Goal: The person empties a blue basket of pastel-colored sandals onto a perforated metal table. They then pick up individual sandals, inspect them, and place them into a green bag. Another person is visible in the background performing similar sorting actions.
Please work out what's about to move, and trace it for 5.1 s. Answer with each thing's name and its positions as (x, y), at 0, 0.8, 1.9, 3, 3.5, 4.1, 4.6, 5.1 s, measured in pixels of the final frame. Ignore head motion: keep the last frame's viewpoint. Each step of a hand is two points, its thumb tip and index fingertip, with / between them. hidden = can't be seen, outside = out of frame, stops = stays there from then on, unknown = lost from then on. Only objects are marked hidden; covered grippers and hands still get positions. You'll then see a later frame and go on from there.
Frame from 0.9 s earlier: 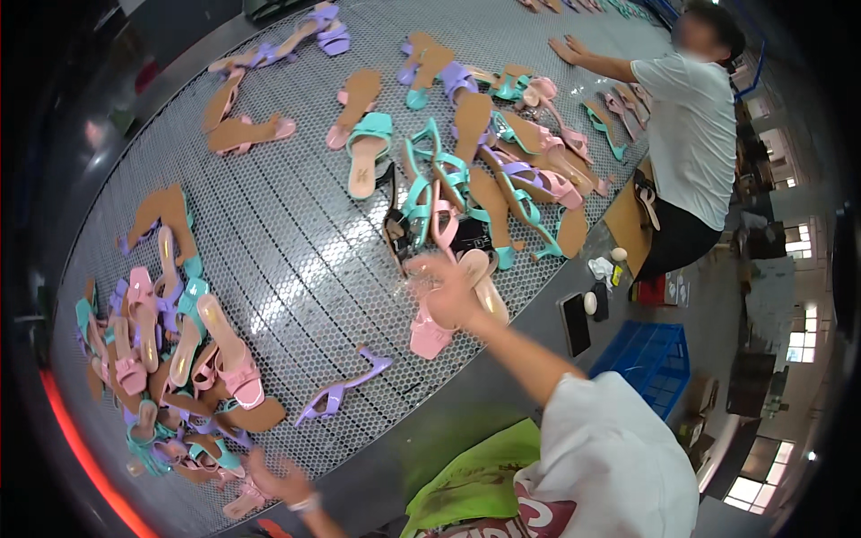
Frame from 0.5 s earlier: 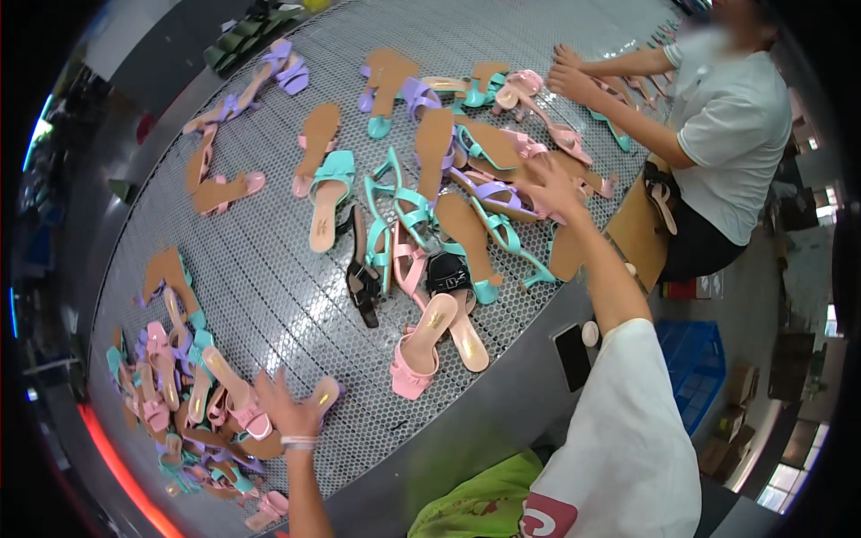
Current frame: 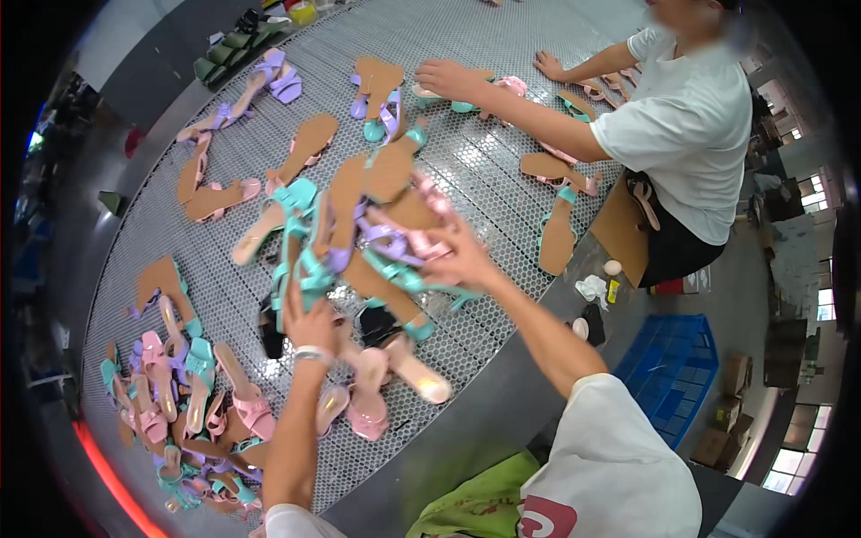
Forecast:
bunch of pastel sandals: (363, 242) (245, 334) stops
left hand: (332, 322)/(328, 311) (372, 494)/(355, 484) (388, 498)/(374, 481) (388, 502)/(372, 485) (387, 504)/(370, 488) (385, 507)/(367, 491) (384, 508)/(365, 493) (393, 510)/(372, 498)
right hand: (423, 275)/(421, 236) (497, 422)/(495, 417) (464, 453)/(463, 444) unknown

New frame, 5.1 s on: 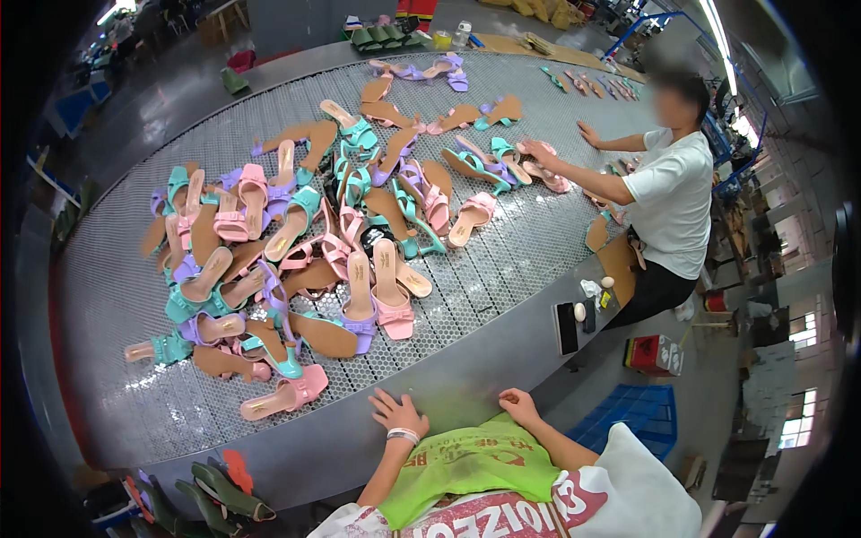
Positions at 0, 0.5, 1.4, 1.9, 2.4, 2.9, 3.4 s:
bunch of pastel sandals: (390, 199) (390, 199) (390, 199) (425, 213) (415, 213) (261, 293) (205, 319)
purple heeled sandal: (359, 301) (359, 301) (359, 301) (359, 301) (359, 301) (197, 354) hidden
left hand: (423, 417)/(404, 401) (423, 424)/(401, 406) (456, 265)/(442, 232) (453, 250)/(459, 225) (430, 258)/(433, 237) (256, 343)/(263, 327) (278, 490)/(271, 485)
right hand: (500, 400)/(501, 397) (511, 407)/(510, 404) (475, 167)/(474, 160) (496, 208)/(497, 193) (466, 214)/(473, 199) (290, 311)/(311, 276) (362, 352)/(358, 352)

